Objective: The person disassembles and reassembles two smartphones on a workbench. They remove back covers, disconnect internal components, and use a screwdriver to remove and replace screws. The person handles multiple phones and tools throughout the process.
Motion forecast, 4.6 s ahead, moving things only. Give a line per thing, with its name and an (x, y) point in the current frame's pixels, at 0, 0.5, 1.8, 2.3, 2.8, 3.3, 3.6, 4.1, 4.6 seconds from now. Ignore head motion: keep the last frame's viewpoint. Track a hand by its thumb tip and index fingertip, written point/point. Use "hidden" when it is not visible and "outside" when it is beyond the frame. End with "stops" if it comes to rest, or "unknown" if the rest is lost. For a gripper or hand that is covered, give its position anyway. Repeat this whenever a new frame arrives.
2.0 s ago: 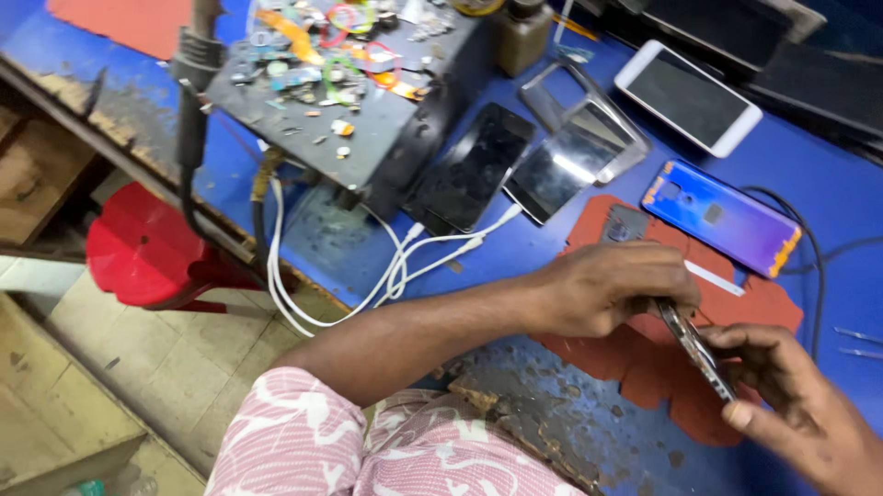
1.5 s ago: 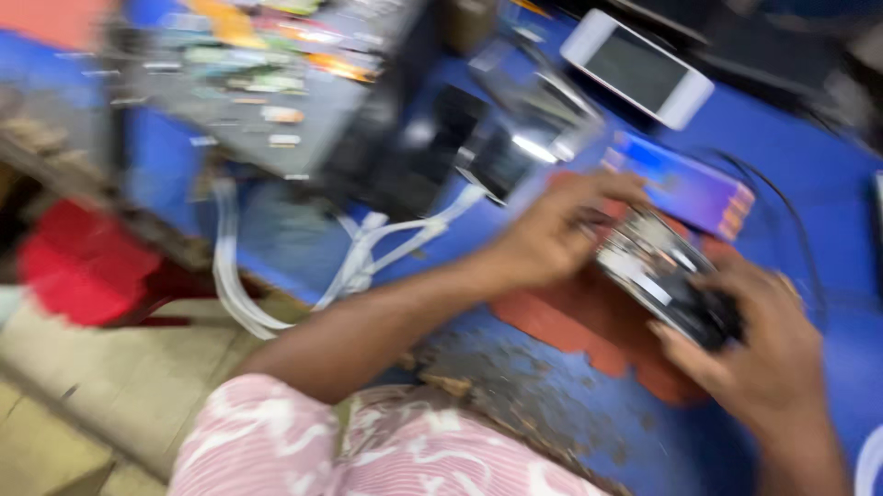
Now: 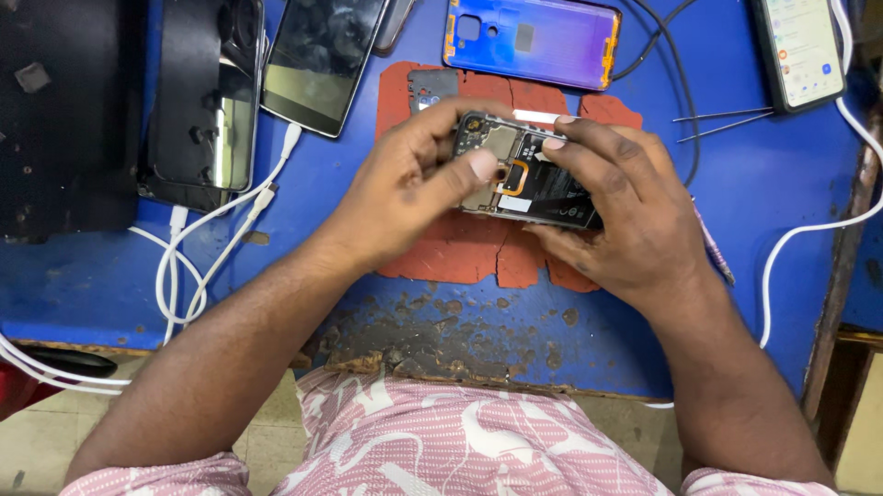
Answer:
opened smartphone without back cover: (531, 172) (516, 181) (545, 200) (538, 204) (528, 172) (530, 174) (526, 175) (522, 184) (518, 186)
left hand: (484, 162)/(503, 118) (462, 131)/(480, 149) (513, 226)/(517, 153) (473, 179)/(503, 172) (467, 157)/(470, 140) (479, 164)/(475, 144) (481, 175)/(498, 150) (462, 176)/(487, 158) (464, 176)/(485, 162)
right hand: (527, 222)/(551, 144) (524, 223)/(544, 158) (563, 237)/(538, 178) (564, 238)/(538, 183) (571, 199)/(573, 173) (579, 192)/(581, 174) (591, 189)/(587, 172) (585, 193)/(584, 172) (579, 196)/(580, 173)

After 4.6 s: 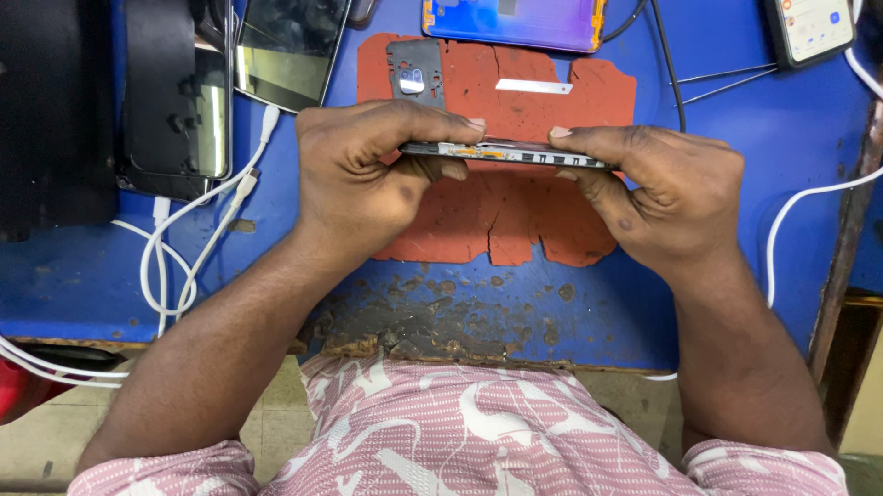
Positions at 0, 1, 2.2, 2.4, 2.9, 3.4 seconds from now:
opened smartphone without back cover: (506, 156) (518, 131) (521, 151) (519, 154) (514, 156) (520, 149)
left hand: (449, 148)/(469, 131) (472, 164)/(483, 72) (483, 179)/(497, 89) (479, 185)/(502, 92) (479, 189)/(509, 96) (480, 179)/(496, 85)
right hand: (571, 163)/(570, 138) (556, 152)/(572, 131) (512, 186)/(518, 165) (508, 190)/(517, 167) (503, 187)/(517, 165) (514, 181)/(522, 160)

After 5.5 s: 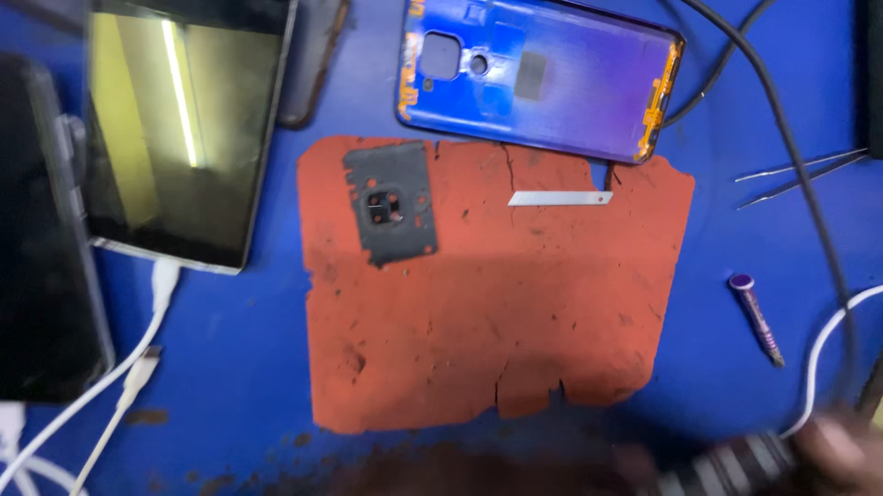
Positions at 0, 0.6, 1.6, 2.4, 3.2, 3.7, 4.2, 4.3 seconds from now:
opened smartphone without back cover: (724, 471) (561, 360) (554, 336) (539, 326) (564, 312) (549, 315) (533, 373) (541, 386)
left hand: (499, 491)/(546, 372) (508, 403)/(508, 290) (475, 345)/(497, 259) (451, 341)/(452, 224) (495, 342)/(515, 313) (492, 339)/(489, 309) (476, 358)/(489, 356) (469, 362)/(492, 368)
right hand: (631, 456)/(644, 454) (524, 409)/(542, 404) (515, 378)/(527, 372) (532, 390)/(537, 368) (644, 309)/(656, 289) (613, 324)/(624, 296) (622, 396)/(611, 355) (622, 395)/(605, 359)

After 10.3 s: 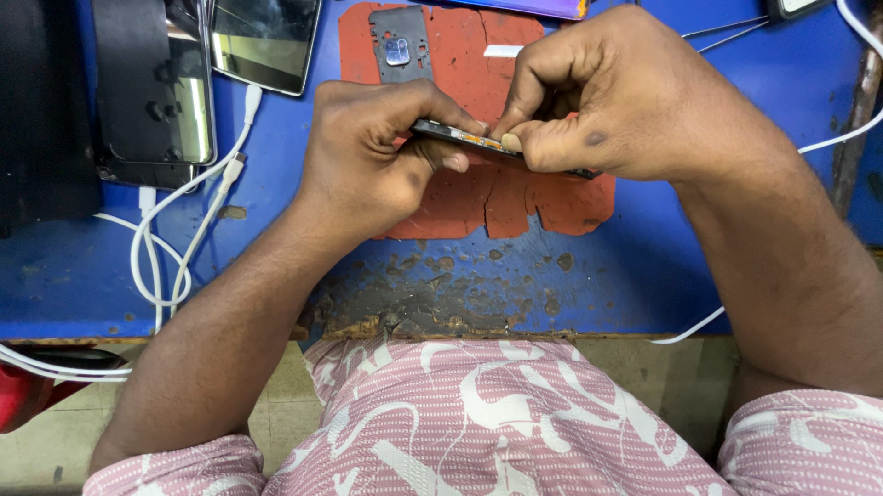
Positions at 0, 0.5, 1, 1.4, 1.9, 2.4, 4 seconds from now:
opened smartphone without back cover: (498, 147) (498, 147) (500, 147) (500, 150) (501, 149) (500, 151) (517, 104)
left hand: (446, 137)/(462, 129) (446, 136)/(463, 128) (441, 135)/(462, 127) (436, 134)/(461, 127) (434, 133)/(462, 127) (439, 135)/(460, 129) (433, 83)/(444, 60)
right hand: (529, 148)/(516, 138) (529, 148)/(516, 138) (529, 148)/(514, 138) (531, 149)/(517, 135) (535, 149)/(519, 136) (536, 152)/(520, 141) (571, 115)/(576, 36)

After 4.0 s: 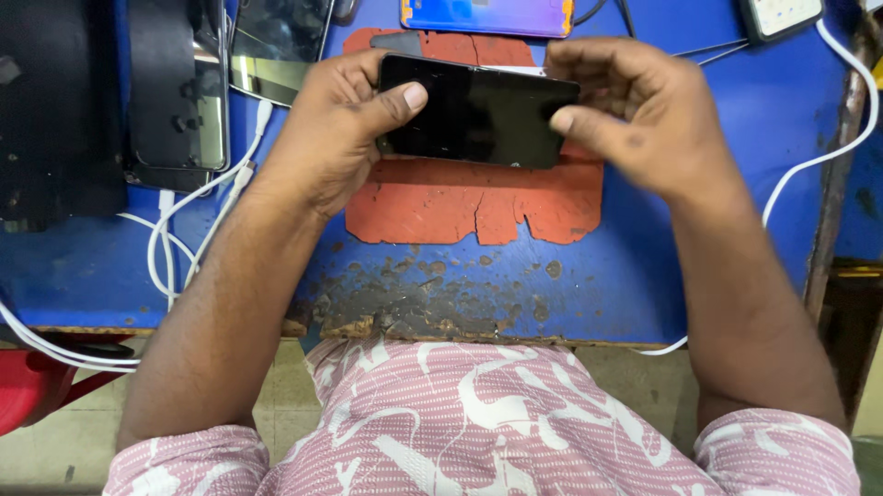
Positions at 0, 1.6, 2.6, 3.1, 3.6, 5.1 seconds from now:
opened smartphone without back cover: (477, 113) hidden outside stops
dark camera cover plate: hidden (413, 67) (340, 3) (331, 5) outside outside
thin metal blade: (516, 69) (516, 69) (395, 138) (399, 33) outside (512, 123)
blue-purple phone back cover: (487, 14) hidden outside stops
left hand: (423, 98)/(434, 78) (424, 109)/(410, 8) outside outside outside (477, 165)/(493, 127)

